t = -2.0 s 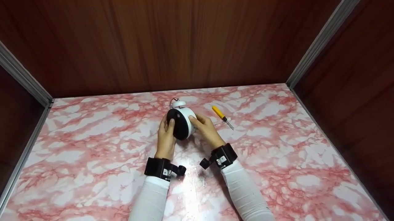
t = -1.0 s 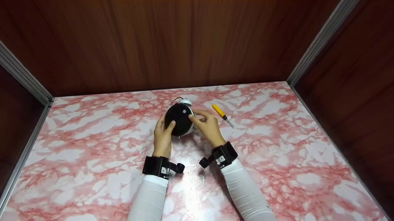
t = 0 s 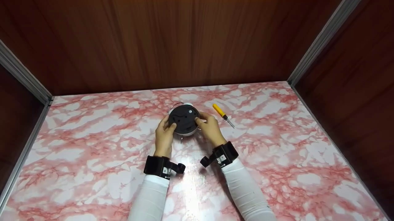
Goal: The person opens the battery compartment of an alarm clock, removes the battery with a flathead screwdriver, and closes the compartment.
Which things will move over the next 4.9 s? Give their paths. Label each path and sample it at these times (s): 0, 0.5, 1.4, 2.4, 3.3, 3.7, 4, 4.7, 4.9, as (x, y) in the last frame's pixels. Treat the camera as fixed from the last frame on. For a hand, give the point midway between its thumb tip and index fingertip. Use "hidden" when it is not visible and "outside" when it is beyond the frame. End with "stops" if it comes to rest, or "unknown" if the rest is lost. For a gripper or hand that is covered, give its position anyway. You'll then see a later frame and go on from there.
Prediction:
right hand: (198, 114) (200, 116) (201, 116) (202, 117) (198, 117) (193, 121) stops

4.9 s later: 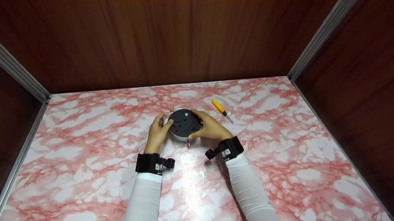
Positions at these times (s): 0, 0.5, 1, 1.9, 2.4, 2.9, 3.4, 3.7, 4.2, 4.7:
small black battery cover: (192, 126) (193, 121) (194, 119) (193, 115) (194, 115) (193, 115) (189, 114) stops
left hand: (171, 114) (172, 115) (171, 115) (172, 114) (175, 118) (177, 118) (179, 119) (182, 121) stops
right hand: (193, 121) (198, 117) (200, 117) (200, 115) (204, 113) (205, 113) (203, 115) (202, 114) stops

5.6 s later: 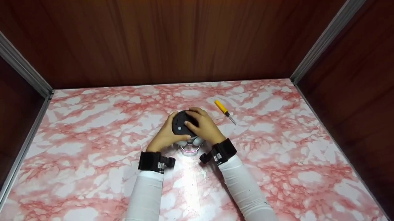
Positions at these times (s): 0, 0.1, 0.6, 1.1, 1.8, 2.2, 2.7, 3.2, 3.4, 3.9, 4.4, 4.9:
small black battery cover: (188, 115) (188, 116) (189, 115) (188, 116) (188, 115) (188, 115) (188, 114) (189, 114) (190, 114) (190, 114) (190, 113) (197, 111)
right hand: (189, 115) (189, 115) (189, 116) (188, 116) (187, 116) (188, 116) (189, 113) (191, 112) (193, 111) (193, 111) (194, 110) (202, 106)

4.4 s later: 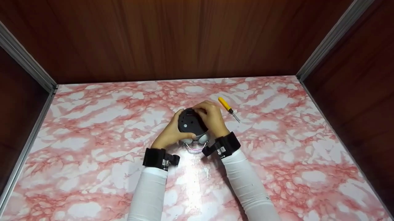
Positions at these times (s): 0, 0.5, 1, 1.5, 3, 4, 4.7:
small black battery cover: (193, 110) (201, 108) (216, 101) (230, 98) (245, 101) stops
right hand: (197, 107) (206, 103) (221, 95) (235, 92) (251, 95) (251, 96) (233, 93)

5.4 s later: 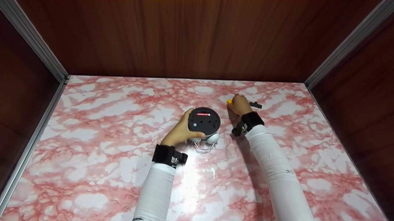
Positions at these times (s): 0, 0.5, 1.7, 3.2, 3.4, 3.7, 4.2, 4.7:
yellow-handled flathead screwdriver: (235, 107) (236, 106) (236, 99) (226, 104) (225, 105) (224, 105) hidden hidden
right hand: (233, 102) (235, 99) (234, 92) (244, 92) (241, 93) (237, 94) (218, 98) (204, 94)

